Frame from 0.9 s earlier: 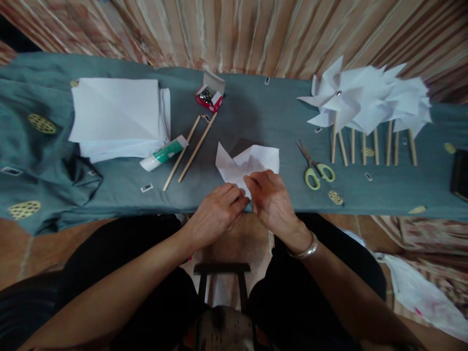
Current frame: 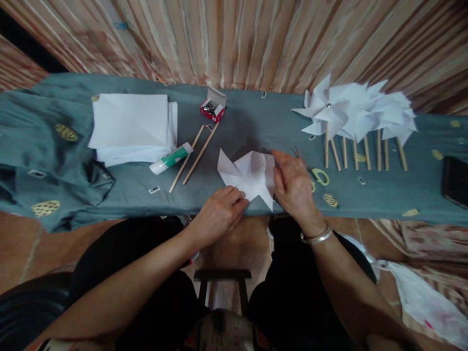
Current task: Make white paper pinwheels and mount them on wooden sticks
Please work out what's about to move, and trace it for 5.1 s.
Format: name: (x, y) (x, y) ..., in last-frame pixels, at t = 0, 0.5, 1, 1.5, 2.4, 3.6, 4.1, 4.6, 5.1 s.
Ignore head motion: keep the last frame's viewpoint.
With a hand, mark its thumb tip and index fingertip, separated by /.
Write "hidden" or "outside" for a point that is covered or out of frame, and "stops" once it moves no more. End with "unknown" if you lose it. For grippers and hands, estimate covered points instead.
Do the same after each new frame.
white paper pinwheel: (248, 176) (249, 173) (248, 178) (247, 177) (240, 176) (234, 176) stops
left hand: (244, 209)/(247, 206) (228, 193)/(236, 190) (249, 215)/(249, 203) (242, 208)/(247, 203) (245, 214)/(255, 205) (240, 211)/(247, 205) stops
right hand: (274, 171)/(268, 154) (275, 164)/(272, 149) (272, 189)/(272, 177) (274, 196)/(265, 187) (255, 185)/(251, 188) (243, 183)/(242, 183) (243, 182)/(241, 182) (242, 184)/(237, 183) (249, 191)/(235, 188)

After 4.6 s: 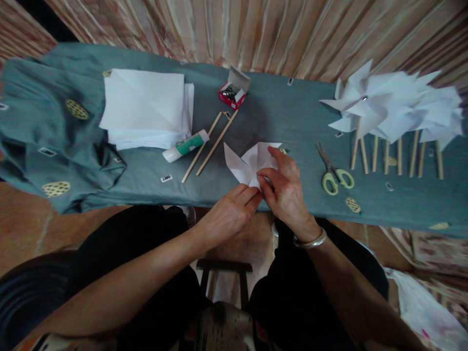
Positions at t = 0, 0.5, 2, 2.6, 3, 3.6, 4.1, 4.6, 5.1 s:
white paper pinwheel: (252, 169) (252, 169) (259, 169) (259, 166) (263, 166) (263, 168) (253, 172) stops
left hand: (256, 208)/(262, 202) (256, 208)/(260, 203) (253, 186)/(266, 169) (259, 181)/(269, 168) (252, 176)/(266, 165) (249, 176)/(264, 164) (231, 166)/(231, 137) (230, 177)/(218, 156) (254, 177)/(247, 160)
right hand: (260, 178)/(253, 177) (267, 187)/(251, 182) (272, 191)/(258, 175) (265, 187)/(254, 180) (281, 185)/(267, 167) (260, 170)/(270, 150) (258, 170)/(268, 147) stops

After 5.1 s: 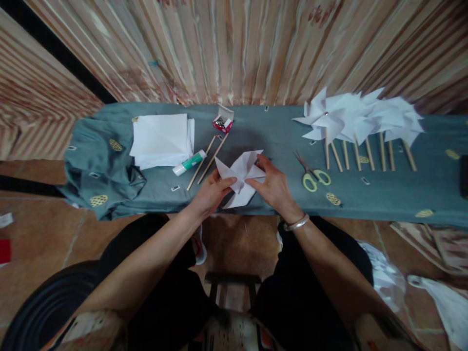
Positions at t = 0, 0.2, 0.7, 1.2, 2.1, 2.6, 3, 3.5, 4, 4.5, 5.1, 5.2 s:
white paper pinwheel: (241, 179) (241, 179) (244, 179) (248, 175) (249, 170) (249, 166) (249, 164) (247, 161) (230, 159) (143, 130) (131, 132) (132, 132)
left hand: (239, 179)/(234, 169) (242, 182)/(235, 169) (246, 181)/(239, 164) (256, 180)/(250, 169) (249, 172)/(244, 164) (252, 170)/(245, 159) (253, 169)/(245, 162) (249, 167)/(243, 160) (231, 164)/(226, 159) (150, 135)/(141, 127) (137, 137)/(130, 131) (135, 137)/(130, 131)
right hand: (247, 178)/(254, 156) (247, 178)/(254, 155) (249, 177)/(259, 153) (255, 171)/(268, 146) (253, 173)/(273, 146) (252, 171)/(265, 148) (253, 169)/(262, 148) (251, 166)/(259, 150) (250, 161)/(254, 145) (246, 168)/(244, 170) (220, 121)/(221, 125) (222, 121)/(225, 127)

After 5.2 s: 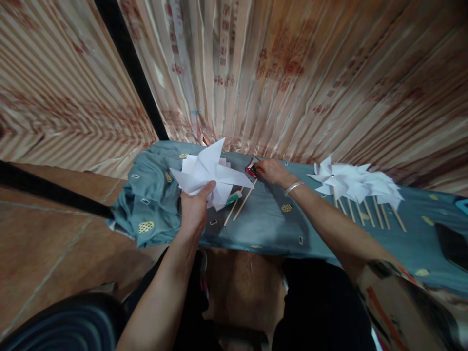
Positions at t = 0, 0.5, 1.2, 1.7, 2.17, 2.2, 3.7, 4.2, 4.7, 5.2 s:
white paper pinwheel: (211, 176) (211, 177) (211, 177) (227, 178) (259, 184) (262, 185) (276, 186) (274, 186) (275, 189) (283, 190)
small metal thumbtack: hidden hidden hidden (272, 185) (291, 208) (292, 209) (294, 208) (292, 210) (304, 209) (319, 208)
left hand: (216, 182)/(206, 174) (217, 182)/(206, 174) (216, 181)/(205, 172) (231, 180)/(219, 170) (266, 187)/(251, 175) (268, 187)/(253, 176) (280, 189)/(272, 185) (277, 189)/(269, 184) (277, 191)/(271, 188) (285, 194)/(277, 190)
right hand: (258, 169)/(257, 172) (257, 173)/(254, 174) (258, 171)/(255, 171) (275, 184)/(272, 183) (295, 214)/(287, 209) (295, 214)/(288, 209) (300, 210)/(296, 210) (296, 212)/(290, 210) (294, 208)/(288, 208) (321, 210)/(321, 209)

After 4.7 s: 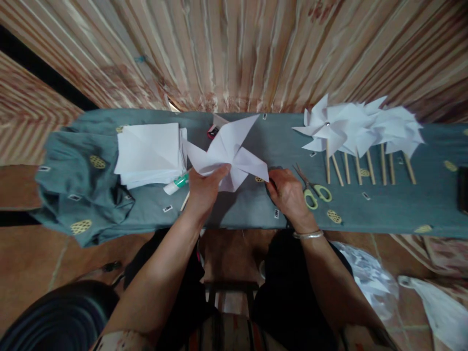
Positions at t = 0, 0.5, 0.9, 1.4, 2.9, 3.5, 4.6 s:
white paper pinwheel: (229, 160) (241, 161) (259, 171) (249, 169) (251, 167) (267, 178) (267, 192)
small metal thumbtack: (276, 180) (291, 178) (262, 188) (248, 201) (245, 215) (268, 196) (269, 205)
left hand: (231, 163)/(225, 160) (242, 166)/(235, 161) (260, 177)/(251, 166) (250, 174)/(241, 167) (250, 174)/(241, 165) (266, 183)/(258, 156) (269, 205)/(263, 173)
right hand: (266, 179)/(261, 179) (292, 181)/(294, 178) (266, 192)/(263, 191) (253, 204)/(247, 203) (256, 219)/(246, 219) (275, 203)/(267, 204) (279, 211)/(274, 215)

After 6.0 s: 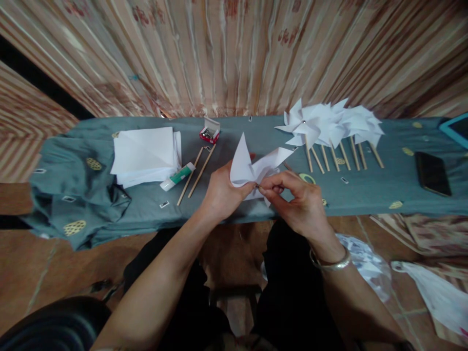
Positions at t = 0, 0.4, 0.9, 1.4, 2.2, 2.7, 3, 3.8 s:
left hand: (254, 186)/(253, 160) (254, 183)/(249, 159) (253, 183)/(248, 160) (257, 187)/(249, 161) (255, 183)/(245, 161) (256, 182)/(246, 167) (257, 183)/(247, 166) (253, 180)/(244, 176)
right hand: (265, 189)/(263, 193) (265, 188)/(262, 192) (264, 189)/(261, 193) (265, 187)/(260, 191) (260, 185)/(258, 188) (264, 183)/(260, 176) (258, 185)/(258, 179) (254, 181)/(255, 179)

